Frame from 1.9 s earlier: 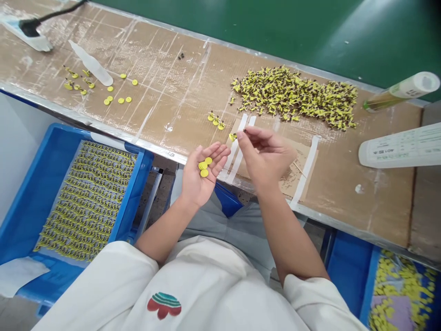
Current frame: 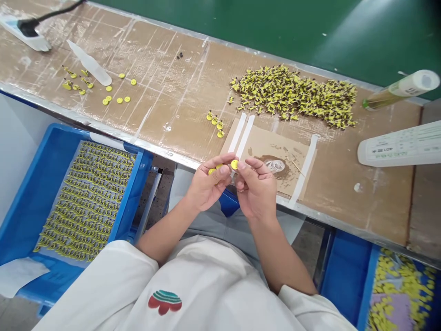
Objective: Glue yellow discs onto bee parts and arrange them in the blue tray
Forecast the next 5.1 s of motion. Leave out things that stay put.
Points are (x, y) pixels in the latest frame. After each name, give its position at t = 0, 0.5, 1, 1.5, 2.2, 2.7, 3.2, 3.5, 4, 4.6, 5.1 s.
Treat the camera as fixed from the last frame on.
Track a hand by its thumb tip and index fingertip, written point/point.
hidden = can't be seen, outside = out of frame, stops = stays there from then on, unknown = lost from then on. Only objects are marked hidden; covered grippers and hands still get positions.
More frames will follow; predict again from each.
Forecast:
handful of yellow discs: (214, 170) (224, 173) (223, 167) (224, 159) (218, 153) stops
yellow disc: (235, 165) (242, 168) (228, 151) (231, 145) (233, 145) (234, 146) stops
yellow and brown bee part: hidden hidden hidden hidden (293, 130) (297, 128) (307, 137) (320, 143) (288, 163) (293, 162) (285, 163)
left hand: (229, 165)/(232, 155) (242, 170)/(243, 161) (227, 148)/(228, 146) (231, 144)/(230, 140) (236, 147)/(232, 140) stops
right hand: (237, 164)/(244, 163) (245, 171)/(248, 166) (319, 145)/(332, 140) (290, 124)/(292, 116) (305, 123)/(298, 120) (298, 131)/(295, 127) (310, 140)/(306, 136) (326, 144)/(328, 138) (292, 166)/(290, 160) (295, 165)/(292, 158) (287, 166)/(287, 160)

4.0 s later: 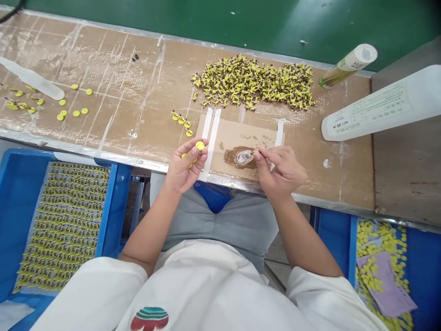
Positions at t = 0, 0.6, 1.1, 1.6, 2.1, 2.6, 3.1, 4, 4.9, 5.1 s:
handful of yellow discs: (184, 155) (184, 156) (183, 156) (200, 169) (199, 171) (199, 171) (199, 170) (184, 176) (170, 174) (166, 175)
yellow disc: (200, 145) (200, 146) (200, 146) (213, 155) (220, 160) (220, 159) (221, 161) (206, 163) (188, 154) (188, 143)
yellow and brown bee part: (254, 153) (258, 151) (251, 153) (254, 155) (225, 156) (224, 157) (223, 161) (208, 163) (190, 152) (191, 140)
left hand: (201, 147)/(198, 140) (200, 147)/(198, 140) (199, 149)/(198, 140) (212, 154)/(214, 150) (218, 159)/(223, 153) (217, 157)/(222, 152) (219, 158)/(223, 155) (207, 165)/(210, 157) (185, 158)/(189, 152) (159, 154)/(173, 150)
right hand: (257, 155)/(256, 150) (260, 153)/(257, 147) (254, 156)/(252, 150) (259, 155)/(272, 147) (230, 156)/(236, 148) (230, 157)/(234, 150) (228, 164)/(232, 155) (211, 160)/(216, 154) (190, 150)/(196, 142) (191, 137)/(196, 133)

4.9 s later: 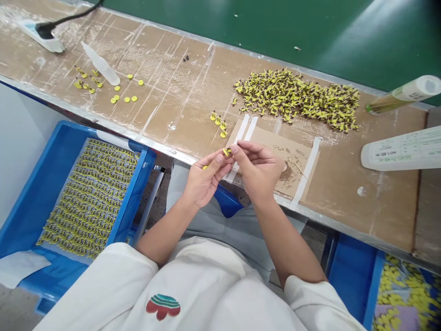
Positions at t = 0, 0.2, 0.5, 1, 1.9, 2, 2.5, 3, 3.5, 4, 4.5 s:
handful of yellow discs: (205, 167) (199, 167) (186, 161) (192, 160) (209, 168) (210, 169) (216, 174) (223, 176) (222, 177) (210, 166) (213, 160)
yellow disc: (226, 152) (228, 141) (222, 140) stops
yellow and brown bee part: (228, 150) (230, 139) (222, 138) stops
yellow disc: hidden hidden hidden hidden (218, 165) (224, 165) (234, 168) (243, 172) (234, 166) (224, 159) (228, 154)
left hand: (224, 155)/(226, 150) (197, 147)/(210, 145) (181, 144)/(193, 137) (188, 144)/(201, 137) (210, 151)/(224, 147) (214, 154)/(224, 149) (232, 168)/(235, 162) (242, 173)/(245, 166) (232, 166)/(236, 160) (223, 159)/(224, 153) (229, 155)/(226, 148)
right hand: (233, 148)/(237, 142) (234, 136)/(237, 134) (223, 140)/(222, 140) (222, 143)/(226, 136) (221, 168)/(224, 160) (227, 167)/(233, 158) (236, 172)/(240, 163) (246, 174)/(244, 171) (255, 176)/(257, 171) (285, 126)/(294, 116) (314, 121)/(307, 121)

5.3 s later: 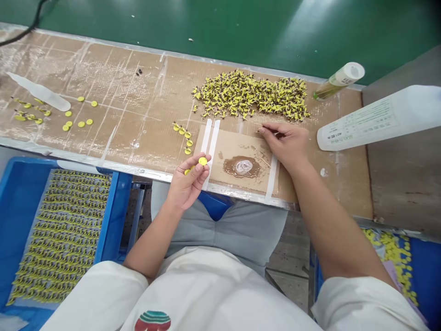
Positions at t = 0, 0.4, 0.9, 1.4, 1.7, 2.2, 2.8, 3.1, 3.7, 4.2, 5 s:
handful of yellow discs: (187, 171) (188, 173) (187, 174) (187, 173) (188, 173) (199, 179) (202, 184) (202, 183) (203, 182) (197, 183) (184, 186)
yellow disc: (203, 161) (204, 162) (203, 162) (203, 162) (204, 162) (218, 170) (226, 175) (225, 174) (224, 174) (217, 173) (201, 170)
yellow and brown bee part: (259, 131) (262, 158) (250, 165) (253, 162) (250, 164) (250, 170) (230, 172) (230, 172) (227, 174) (219, 173) (202, 169)
left hand: (204, 165)/(202, 155) (203, 164)/(203, 155) (203, 163)/(205, 157) (202, 163)/(204, 157) (203, 163)/(204, 156) (217, 170)/(218, 164) (223, 173)/(228, 168) (223, 173)/(228, 167) (223, 173)/(225, 168) (217, 174)/(218, 169) (204, 172)/(203, 165)
right hand: (261, 129)/(263, 124) (265, 160)/(272, 156) (252, 167)/(253, 165) (257, 166)/(256, 160) (253, 167)/(251, 163) (255, 169)/(261, 165) (236, 173)/(241, 166) (236, 173)/(241, 166) (232, 177)/(236, 170) (224, 176)/(226, 171) (206, 170)/(208, 164)

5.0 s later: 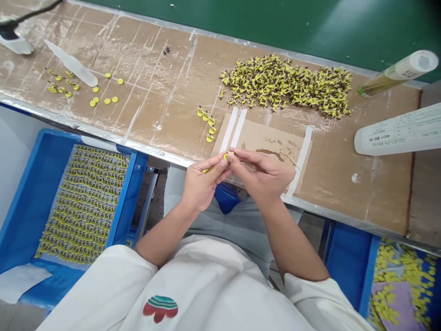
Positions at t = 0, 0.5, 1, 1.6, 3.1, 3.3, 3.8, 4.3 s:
handful of yellow discs: (206, 171) (196, 172) (175, 167) (191, 172) (216, 180) (209, 176) (206, 170) (206, 170)
yellow disc: (226, 157) (219, 144) (208, 146) stops
yellow and brown bee part: (227, 156) (222, 143) (209, 145) stops
yellow disc: hidden hidden hidden (195, 167) (239, 172) (229, 166) (225, 160) (225, 159)
yellow and brown bee part: hidden hidden hidden hidden hidden hidden (271, 107) (292, 125)
left hand: (230, 160)/(228, 152) (193, 149)/(212, 150) (169, 150)/(184, 145) (185, 152)/(207, 148) (238, 173)/(236, 166) (228, 163)/(228, 158) (223, 161)/(224, 152) (224, 160)/(225, 152)
right hand: (232, 158)/(234, 151) (227, 141)/(231, 137) (209, 146)/(211, 146) (205, 172)/(207, 163) (242, 178)/(248, 168) (254, 165)/(258, 155) (268, 108)/(272, 106) (294, 125)/(294, 124)

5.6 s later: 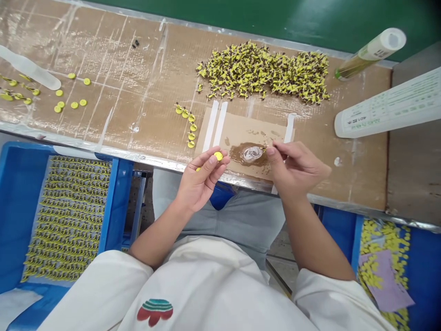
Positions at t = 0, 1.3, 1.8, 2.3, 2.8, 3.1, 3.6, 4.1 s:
handful of yellow discs: (198, 169) (198, 168) (206, 173) (206, 175) (205, 175) (205, 176) (200, 175) (196, 175)
yellow disc: (218, 156) (219, 155) (230, 161) (230, 163) (229, 163) (228, 163) (220, 160) (216, 159)
yellow and brown bee part: (265, 150) (262, 150) (246, 160) (236, 162) (232, 163) (231, 163) (222, 160) (217, 158)
left hand: (216, 157)/(216, 149) (216, 156)/(218, 147) (227, 159)/(229, 153) (227, 161)/(230, 155) (227, 161)/(227, 156) (228, 164)/(228, 158) (221, 161)/(221, 155) (217, 159)/(218, 153)
right hand: (268, 150)/(273, 143) (263, 154)/(265, 146) (254, 161)/(261, 153) (243, 164)/(250, 155) (240, 168)/(245, 160) (237, 167)/(241, 161) (226, 163)/(229, 160) (223, 159)/(223, 155)

